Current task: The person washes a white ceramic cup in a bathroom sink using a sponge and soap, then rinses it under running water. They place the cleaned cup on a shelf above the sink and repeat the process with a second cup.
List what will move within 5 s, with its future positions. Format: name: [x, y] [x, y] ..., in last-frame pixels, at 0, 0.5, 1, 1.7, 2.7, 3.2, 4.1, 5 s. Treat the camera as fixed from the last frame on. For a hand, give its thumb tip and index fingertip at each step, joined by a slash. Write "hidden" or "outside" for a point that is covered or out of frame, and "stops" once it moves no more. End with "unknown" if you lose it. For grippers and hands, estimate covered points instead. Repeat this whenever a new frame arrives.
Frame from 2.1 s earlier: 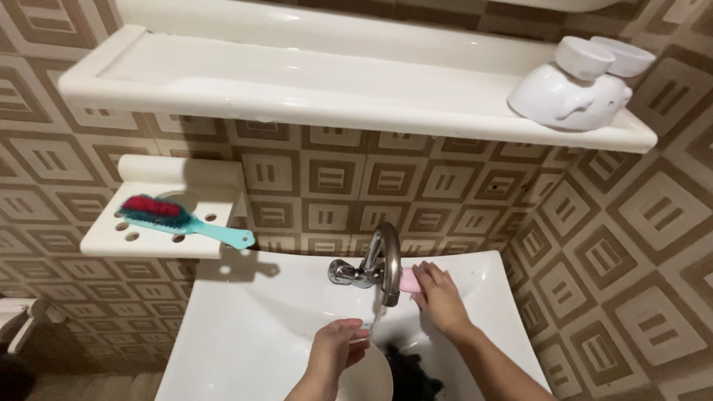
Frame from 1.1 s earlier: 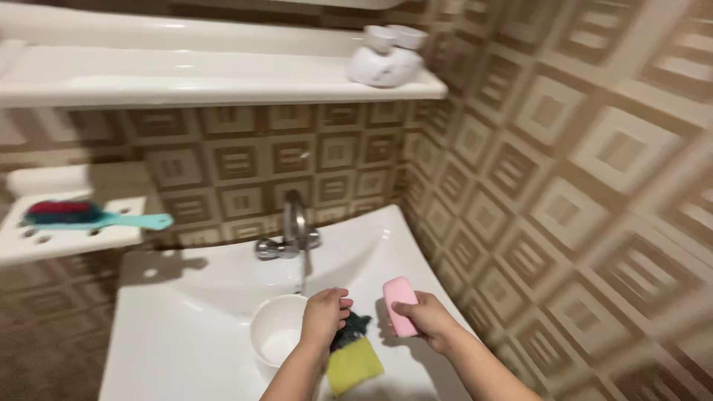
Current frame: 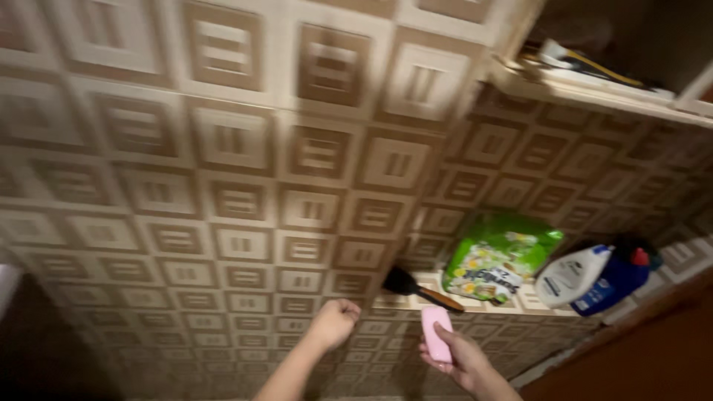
pink soap bar: [437, 333] [500, 333] [504, 313] [550, 304] hidden hidden hidden hidden
left hand: [354, 314]/[356, 312] [410, 312]/[414, 290] [398, 320]/[405, 291] [380, 320]/[381, 299] outside outside outside outside
right hand: [438, 326]/[428, 332] [498, 332]/[491, 331] [506, 324]/[494, 329] [452, 345]/[448, 347] outside outside outside outside

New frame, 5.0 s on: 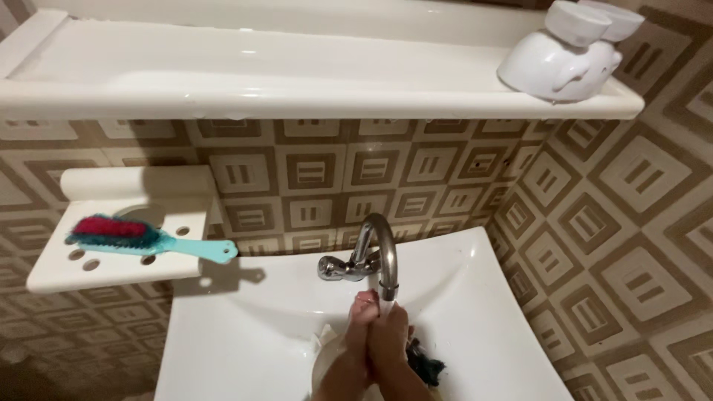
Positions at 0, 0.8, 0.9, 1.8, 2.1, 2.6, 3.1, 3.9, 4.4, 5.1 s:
white plastic mug: [332, 363] [332, 363] [332, 363] [376, 389] [378, 389] [374, 397] outside stops
dark green scouring pad: [424, 363] [424, 363] [424, 363] [424, 363] [414, 360] [425, 336] [351, 365] outside outside outside
left hand: [363, 302]/[377, 305] [383, 322]/[388, 313] [382, 325]/[386, 314] [341, 364]/[358, 344] [349, 363]/[360, 351] [335, 378]/[349, 359] outside outside outside outside
right hand: [367, 304]/[362, 303] [362, 313]/[355, 320] [360, 319]/[356, 322] [409, 333]/[396, 331] [411, 388]/[410, 335] [433, 359]/[433, 320] outside/[318, 378] outside outside [251, 386]/[251, 378]

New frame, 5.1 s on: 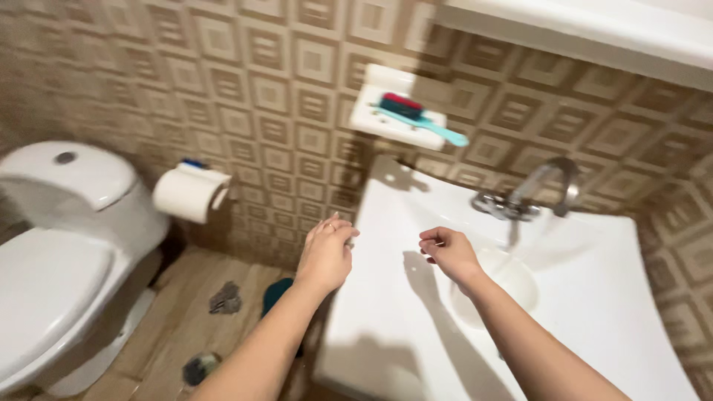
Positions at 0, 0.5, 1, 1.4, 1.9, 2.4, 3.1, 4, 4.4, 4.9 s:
white plastic mug: [498, 290] [498, 290] [521, 292] [489, 290] stops
yellow sponge: [523, 347] [523, 347] [561, 307] [507, 261] [515, 256] [510, 255] [504, 254] [532, 250] [490, 263] [495, 262]
left hand: [343, 249]/[356, 237] [458, 267]/[473, 257] [475, 267]/[489, 256] [499, 246]/[502, 236] [515, 247]/[520, 243] [503, 244]/[519, 244] [486, 231]/[496, 235] [532, 237]/[535, 224] [476, 221]/[475, 213] [477, 239]/[479, 230]
right hand: [424, 244]/[421, 241] [531, 325]/[550, 298] [558, 312]/[560, 291] [506, 250]/[507, 247] [530, 234]/[514, 239] [521, 239]/[509, 235] [526, 236]/[519, 228] [542, 231]/[529, 230] [524, 246]/[507, 235] [519, 233]/[504, 237]

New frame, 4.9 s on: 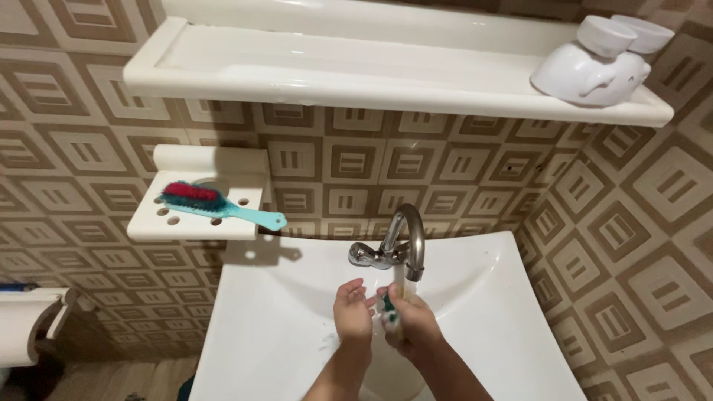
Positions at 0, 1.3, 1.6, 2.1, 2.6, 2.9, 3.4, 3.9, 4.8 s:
white plastic mug: [394, 370] [394, 370] [394, 370] [394, 370] [394, 370] [394, 370] [394, 370] [388, 352] [395, 342]
yellow sponge: [390, 312] [65, 308] [27, 296] [22, 298] [27, 293] stops
left hand: [360, 296]/[363, 283] [3, 318]/[1, 303] outside outside [46, 260]/[66, 238] [146, 273]/[168, 259] [379, 326]/[387, 317] [375, 298]/[381, 288] [382, 250]/[374, 248]
right hand: [395, 284]/[384, 289] [47, 301]/[62, 267] [64, 297]/[73, 281] [71, 285]/[76, 270] [140, 275]/[135, 267] [257, 305]/[247, 305] [404, 315]/[395, 310] [419, 333]/[409, 336] [411, 303]/[398, 301]

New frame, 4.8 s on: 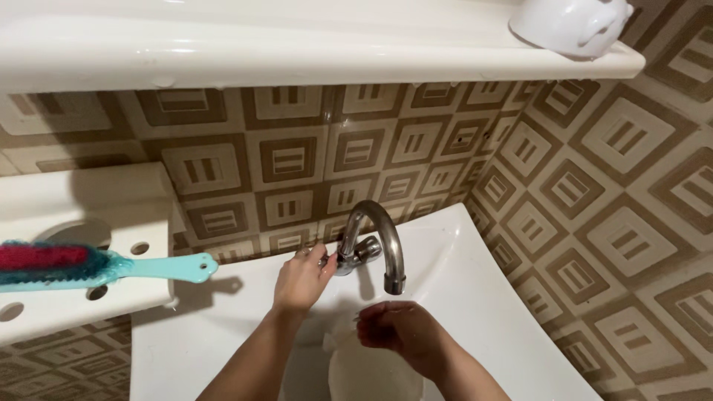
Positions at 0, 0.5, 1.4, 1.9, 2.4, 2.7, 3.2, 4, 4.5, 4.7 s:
white plastic mug: [373, 368] [371, 374] [455, 380] hidden hidden hidden hidden hidden hidden hidden
teal scrub brush with red bristles: [89, 267] [89, 267] [89, 267] [89, 267] [89, 267] [89, 267] [89, 267] outside outside outside
chrome tap knob: [317, 258] [305, 267] [305, 267] [305, 267] [305, 267] [305, 267] [305, 267] hidden hidden hidden
left hand: [334, 258]/[323, 256] [343, 356]/[353, 324] [363, 349]/[364, 315] [225, 87]/[254, 56] outside [335, 78]/[344, 12] [260, 208]/[301, 159] [90, 308]/[92, 274] [32, 356]/[50, 340] [14, 388]/[26, 373]
right hand: [381, 315]/[366, 317] outside unknown

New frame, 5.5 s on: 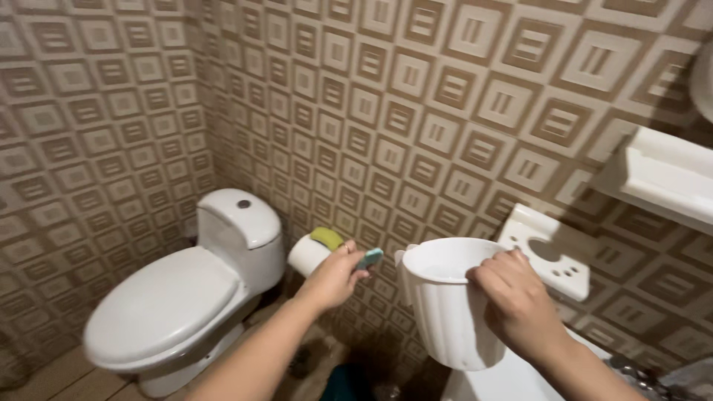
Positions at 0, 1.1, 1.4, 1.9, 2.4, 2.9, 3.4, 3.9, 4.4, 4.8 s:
white plastic mug: [455, 302] outside outside outside outside outside outside outside outside outside
teal scrub brush with red bristles: [365, 260] outside outside outside outside outside outside hidden hidden hidden
left hand: [362, 273]/[366, 264] outside outside outside outside outside outside outside outside outside
right hand: [490, 291]/[472, 280] outside outside outside outside outside outside outside outside outside

